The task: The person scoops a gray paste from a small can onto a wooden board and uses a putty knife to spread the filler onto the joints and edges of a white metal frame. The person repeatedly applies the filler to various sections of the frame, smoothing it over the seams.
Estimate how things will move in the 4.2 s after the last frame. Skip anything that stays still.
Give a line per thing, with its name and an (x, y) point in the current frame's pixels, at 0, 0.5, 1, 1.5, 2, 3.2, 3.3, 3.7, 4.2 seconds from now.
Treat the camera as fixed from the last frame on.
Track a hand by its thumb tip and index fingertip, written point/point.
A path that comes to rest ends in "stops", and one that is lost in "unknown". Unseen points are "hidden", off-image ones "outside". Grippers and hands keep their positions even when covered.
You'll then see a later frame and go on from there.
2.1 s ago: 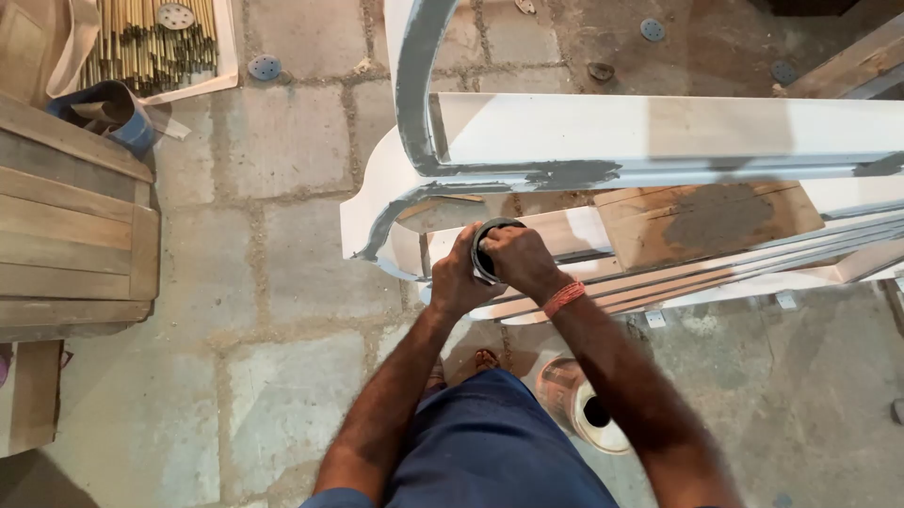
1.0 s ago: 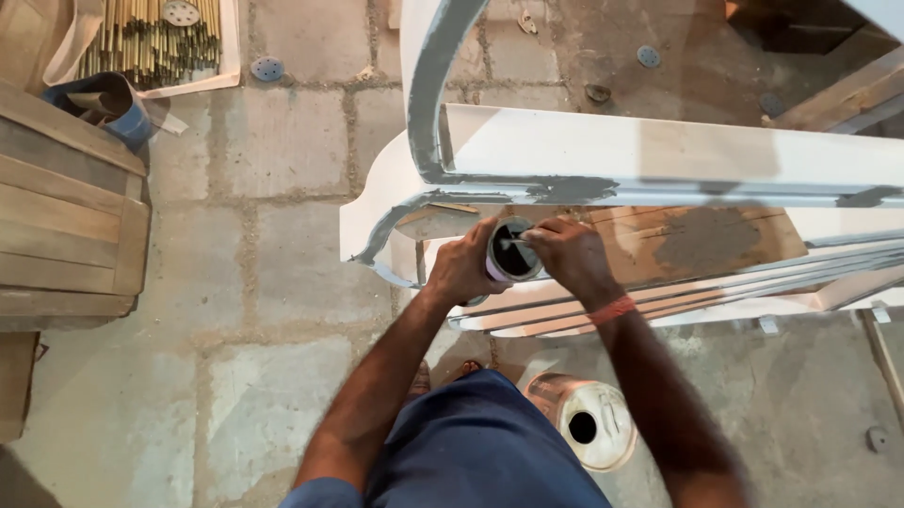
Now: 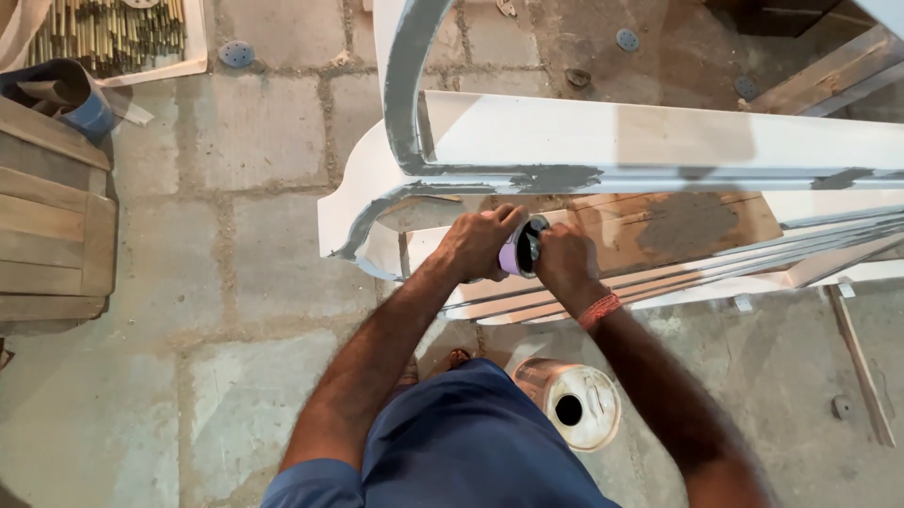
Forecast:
small pink filler can: (521, 247) (521, 248) (518, 246) (510, 251) (502, 251) (510, 249) stops
small putty knife: (534, 241) (535, 244) (529, 240) (521, 245) (522, 253) (533, 261) (529, 263) (531, 252) (532, 250)
left hand: (497, 273)/(521, 210) (500, 271)/(523, 211) (494, 272)/(513, 211) (495, 278)/(508, 215) (496, 276)/(499, 219) (504, 279)/(523, 226) (500, 276)/(523, 226) (506, 277)/(507, 219) (501, 270)/(507, 220)
right hand: (541, 251)/(544, 248) (549, 236)/(554, 233) (540, 240)/(546, 242) (525, 257)/(534, 256) (529, 242)/(538, 243) (529, 274)/(542, 273) (526, 275)/(535, 270) (544, 265)/(545, 264) (532, 264)/(543, 258)

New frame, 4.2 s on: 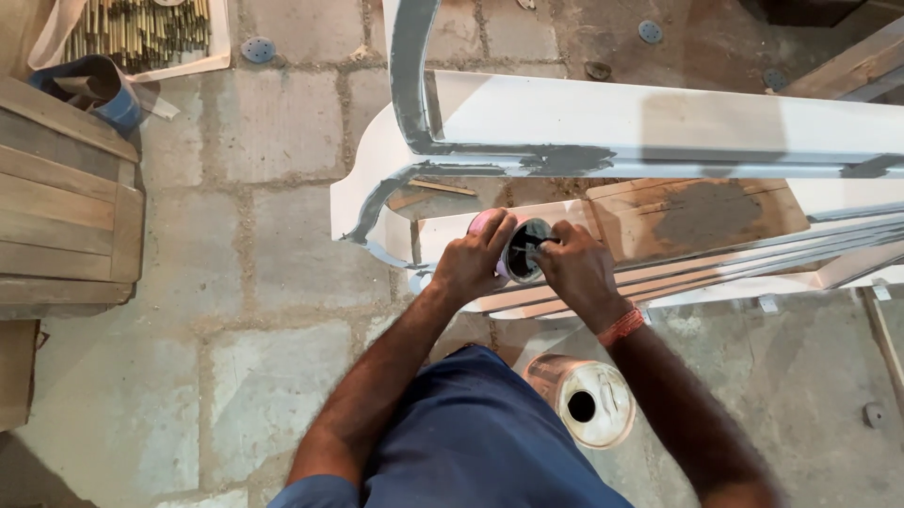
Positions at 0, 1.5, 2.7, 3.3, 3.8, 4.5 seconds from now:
small pink filler can: (514, 247) (509, 243) (495, 239) (490, 235) (488, 234) (489, 220)
round metal can lid: hidden hidden (463, 297) (463, 297) (474, 208) (501, 209)
small putty knife: (534, 246) hidden (529, 231) (549, 227) (605, 242) (635, 250)
left hand: (503, 266)/(509, 215) (504, 272)/(519, 217) (497, 275)/(470, 209) (487, 272)/(445, 217) (461, 169)/(433, 195) (517, 240)/(493, 173)
right hand: (533, 259)/(544, 253) (515, 257)/(518, 254) (540, 237)/(538, 238) (557, 232)/(554, 229) (611, 249)/(613, 246) (642, 256)/(641, 251)

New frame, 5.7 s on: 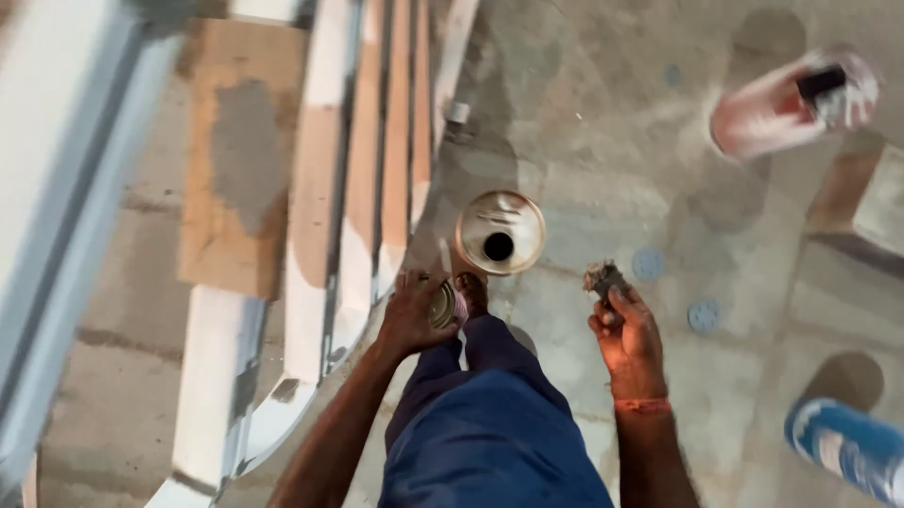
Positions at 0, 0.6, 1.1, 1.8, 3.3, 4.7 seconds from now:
small pink filler can: (449, 303) (493, 252) (486, 266) stops
round metal can lid: (439, 303) (498, 248) (493, 263) stops
small putty knife: (606, 282) (637, 338) (615, 309) (296, 205) (187, 158) (190, 132)
left hand: (456, 324)/(445, 275) (508, 271)/(507, 223) (506, 276)/(488, 233) (188, 321)/(128, 326) (181, 231)/(142, 239) (168, 235)/(116, 239)
right hand: (615, 291)/(608, 281) (648, 346)/(639, 338) (625, 317)/(618, 311) (313, 206)/(301, 205) (229, 191)/(209, 188) (212, 165)/(191, 158)

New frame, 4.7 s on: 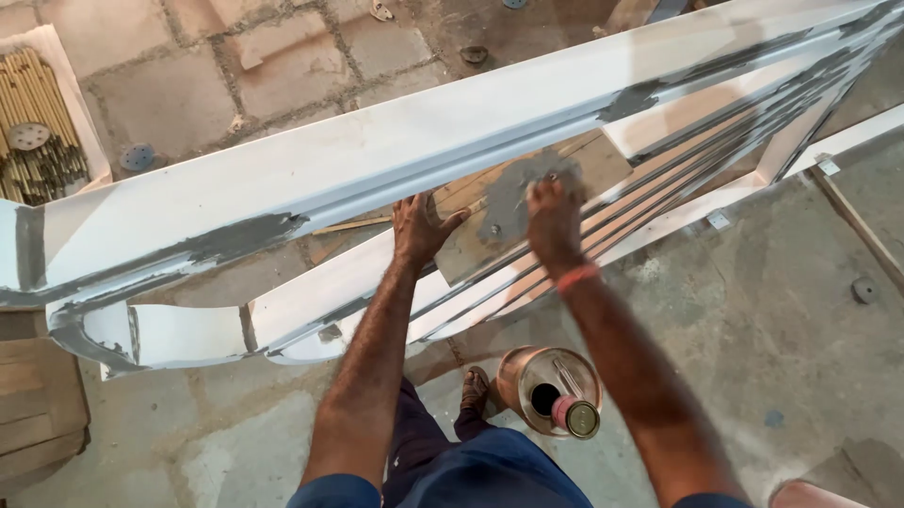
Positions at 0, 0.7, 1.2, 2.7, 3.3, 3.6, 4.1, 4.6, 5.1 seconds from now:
small putty knife: (551, 181) (511, 221) (489, 205) (539, 184) (489, 224) (537, 166) (541, 202) (551, 175) (544, 166)
left hand: (469, 217)/(434, 188) (463, 218)/(431, 196) (461, 220)/(430, 199) (460, 221)/(425, 199) stops
right hand: (540, 206)/(532, 191) (522, 218)/(516, 213) (494, 213)/(479, 209) (546, 189)/(539, 194) (497, 224)/(488, 228) (550, 163)/(534, 162) (544, 222)/(532, 212) (549, 186)/(538, 184) (540, 178)/(535, 176)

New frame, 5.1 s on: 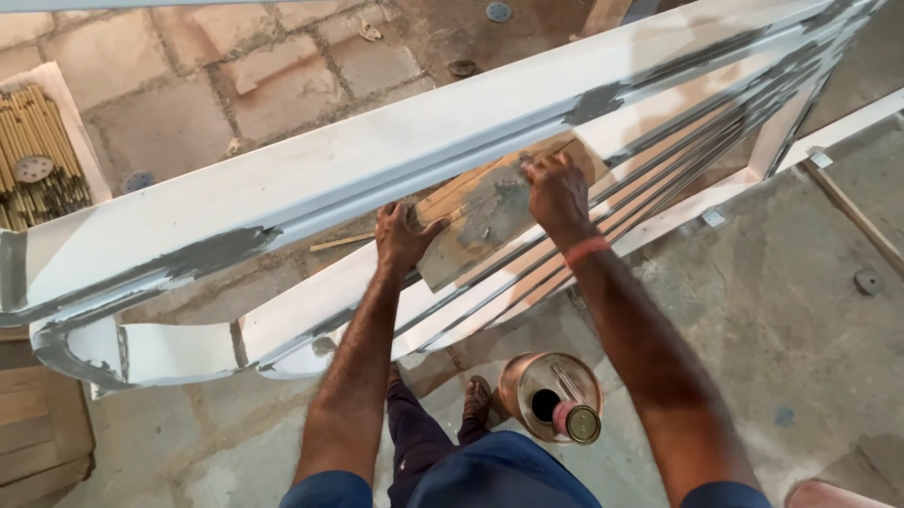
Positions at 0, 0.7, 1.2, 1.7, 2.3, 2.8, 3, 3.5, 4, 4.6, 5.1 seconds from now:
small putty knife: (528, 169) (511, 206) (490, 203) (503, 201) (496, 226) (486, 215) (518, 182) (528, 180) (519, 175) (508, 182) (531, 178)
right hand: (525, 181)/(520, 180) (513, 221)/(505, 218) (499, 213)/(485, 203) (504, 228)/(498, 213) (499, 239)/(487, 233) (486, 224)/(482, 224) (519, 202)/(509, 194) (529, 192)/(523, 188) (519, 182)/(520, 184) (513, 192)/(503, 180) (534, 182)/(529, 181)

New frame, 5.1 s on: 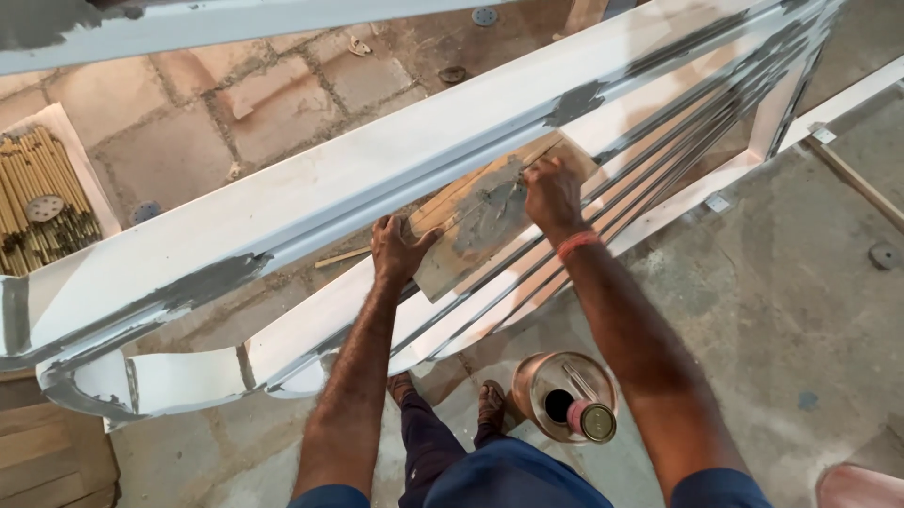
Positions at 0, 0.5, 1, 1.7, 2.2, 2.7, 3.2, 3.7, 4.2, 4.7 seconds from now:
small putty knife: (525, 176) (514, 190) (532, 177) (489, 185) (486, 209) (516, 187) (498, 199) (520, 186) (505, 180) (484, 216)
right hand: (529, 180)/(524, 179) (511, 208)/(510, 200) (529, 181)/(529, 181) (490, 189)/(481, 184) (490, 218)/(478, 210) (520, 183)/(520, 192) (500, 217)/(493, 205) (523, 189)/(517, 193) (501, 188)/(501, 192) (483, 216)/(477, 216)

